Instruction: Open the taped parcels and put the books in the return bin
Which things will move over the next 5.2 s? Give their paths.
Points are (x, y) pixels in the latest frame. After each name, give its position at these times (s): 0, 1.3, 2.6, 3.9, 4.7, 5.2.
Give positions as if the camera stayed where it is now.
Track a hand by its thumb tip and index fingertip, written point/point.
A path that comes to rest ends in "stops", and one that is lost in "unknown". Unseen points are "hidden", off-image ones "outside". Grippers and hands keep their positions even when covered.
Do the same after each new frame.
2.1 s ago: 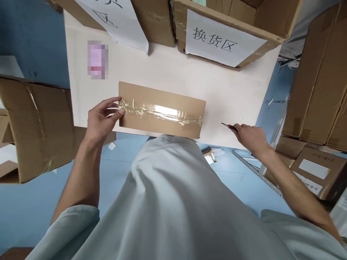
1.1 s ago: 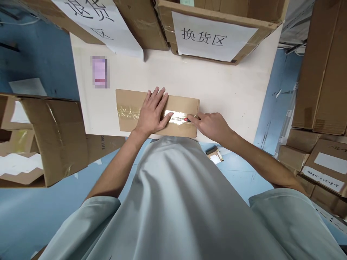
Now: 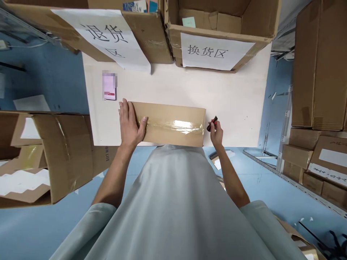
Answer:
taped brown cardboard parcel: (165, 124) (143, 125) (123, 129) (132, 128) (149, 122) (148, 121)
red and black utility knife: (212, 123) (181, 118) (110, 145) (182, 138) (193, 129) (188, 127)
left hand: (149, 119)/(132, 99) (110, 133)/(113, 112) (105, 118)/(113, 110) (101, 120)/(112, 108) (111, 132)/(106, 107) (110, 130)/(103, 107)
right hand: (212, 123)/(209, 122) (175, 120)/(182, 115) (102, 151)/(116, 139) (170, 135)/(184, 130) (189, 130)/(189, 128) (187, 130)/(185, 128)

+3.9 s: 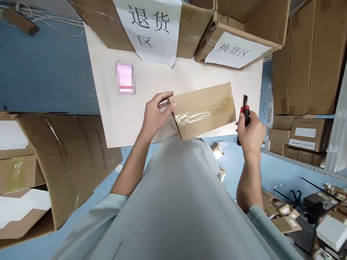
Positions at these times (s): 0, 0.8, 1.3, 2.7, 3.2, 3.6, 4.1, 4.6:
red and black utility knife: (245, 116) (235, 113) (229, 112) (234, 99) (239, 120) (233, 120) (184, 127) (211, 119)
left hand: (178, 104)/(176, 94) (182, 116)/(171, 93) (180, 114)/(165, 94) (231, 106)/(231, 99) (232, 107)/(235, 100) (196, 99)/(196, 87) (177, 102)/(177, 96) (175, 103)/(176, 96)
right hand: (240, 114)/(238, 112) (236, 113)/(227, 113) (232, 114)/(224, 114) (236, 103)/(232, 100) (243, 124)/(238, 122) (232, 123)/(227, 117) (185, 132)/(185, 126) unknown

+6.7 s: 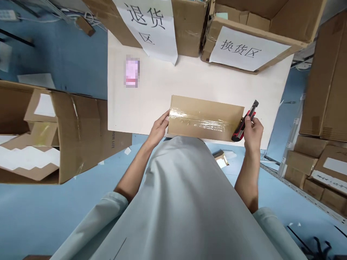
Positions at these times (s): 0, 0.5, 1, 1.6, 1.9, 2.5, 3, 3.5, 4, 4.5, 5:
taped brown cardboard parcel: (205, 118) (196, 120) (186, 117) (189, 116) (193, 116) (202, 118) (204, 116) (204, 118) (189, 119) (171, 109) (176, 109)
red and black utility knife: (245, 121) (208, 124) (184, 122) (182, 120) (194, 121) (250, 128) (240, 123) (236, 125) (225, 128) (219, 123) (224, 114)
left hand: (171, 116)/(175, 109) (168, 119)/(170, 112) (165, 119)/(169, 115) (167, 120)/(172, 113) (169, 118)/(172, 113) (169, 118)/(172, 112) (172, 112)/(173, 108) (193, 118)/(191, 106) (169, 111)/(170, 102) (139, 107)/(144, 93) (142, 115)/(148, 99)
right hand: (248, 113)/(246, 123) (204, 126)/(204, 120) (183, 124)/(184, 118) (191, 125)/(184, 117) (204, 126)/(196, 119) (257, 131)/(249, 128) (240, 125)/(235, 122) (236, 124)/(232, 123) (227, 123)/(225, 127) (217, 121)/(216, 122) (218, 114)/(220, 114)

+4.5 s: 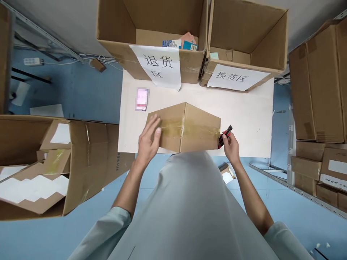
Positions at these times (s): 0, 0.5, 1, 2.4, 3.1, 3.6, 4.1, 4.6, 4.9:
taped brown cardboard parcel: (183, 128) (188, 127) (188, 129) (187, 130) (193, 129) (198, 125) (202, 123) (200, 125) (198, 126)
red and black utility knife: (225, 136) (230, 128) (213, 143) (172, 149) (204, 153) (233, 146) (236, 142) (229, 135) (228, 136)
left hand: (160, 128)/(161, 117) (160, 135)/(163, 121) (170, 121)/(172, 112) (170, 124)/(173, 117) (171, 121)/(171, 112) (183, 118)/(177, 103) (226, 127)/(226, 123) (225, 129)/(225, 125) (225, 130)/(226, 125)
right hand: (223, 134)/(221, 135) (224, 128)/(225, 128) (209, 141)/(212, 140) (170, 149)/(176, 146) (198, 153)/(203, 147) (232, 144)/(229, 142) (236, 139)/(230, 134) (231, 137)/(226, 130) (229, 139)/(227, 131)

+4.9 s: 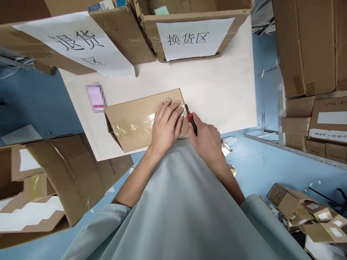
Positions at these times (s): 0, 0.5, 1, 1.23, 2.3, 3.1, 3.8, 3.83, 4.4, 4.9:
taped brown cardboard parcel: (146, 121) (143, 121) (145, 124) (147, 126) (146, 122) (146, 119) (147, 120) (147, 120) (150, 118) (153, 119)
red and black utility knife: (192, 121) (187, 117) (190, 132) (191, 134) (190, 124) (191, 124) (191, 124) (191, 124) (198, 144) (212, 112)
left hand: (184, 116)/(186, 109) (184, 118)/(187, 108) (182, 123)/(188, 114) (182, 124)/(188, 115) (182, 121)/(186, 112) (182, 120)/(185, 111) (183, 120)/(186, 111) (183, 120)/(186, 111) (182, 117)/(184, 109) (183, 120)/(184, 112)
right hand: (192, 125)/(192, 115) (184, 124)/(193, 114) (194, 139)/(198, 128) (195, 142)/(198, 131) (191, 131)/(195, 120) (190, 128)/(193, 118) (191, 130)/(194, 119) (191, 131)/(194, 118) (199, 146)/(198, 146) (211, 114)/(210, 115)

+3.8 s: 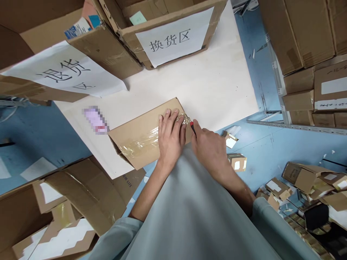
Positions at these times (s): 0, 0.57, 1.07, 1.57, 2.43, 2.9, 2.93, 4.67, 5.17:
taped brown cardboard parcel: (150, 134) (152, 131) (155, 131) (158, 130) (156, 132) (156, 131) (156, 131) (145, 143) (162, 122)
red and black utility knife: (193, 128) (204, 144) (210, 109) (208, 132) (198, 130) (206, 141) (205, 141) (197, 121) (197, 121)
left hand: (184, 126)/(185, 115) (182, 123)/(183, 114) (184, 125)/(183, 117) (185, 124)/(183, 116) (184, 125)/(184, 115) (185, 124)/(184, 114) (185, 124)/(184, 114) (98, 154)/(102, 151) unknown
right hand: (195, 134)/(194, 121) (205, 145)/(204, 145) (210, 111)/(209, 112) (203, 135)/(195, 130) (195, 138)/(189, 138) (198, 135)/(193, 136) (198, 135)/(193, 135) (187, 120)/(185, 122) (199, 121)/(201, 118)

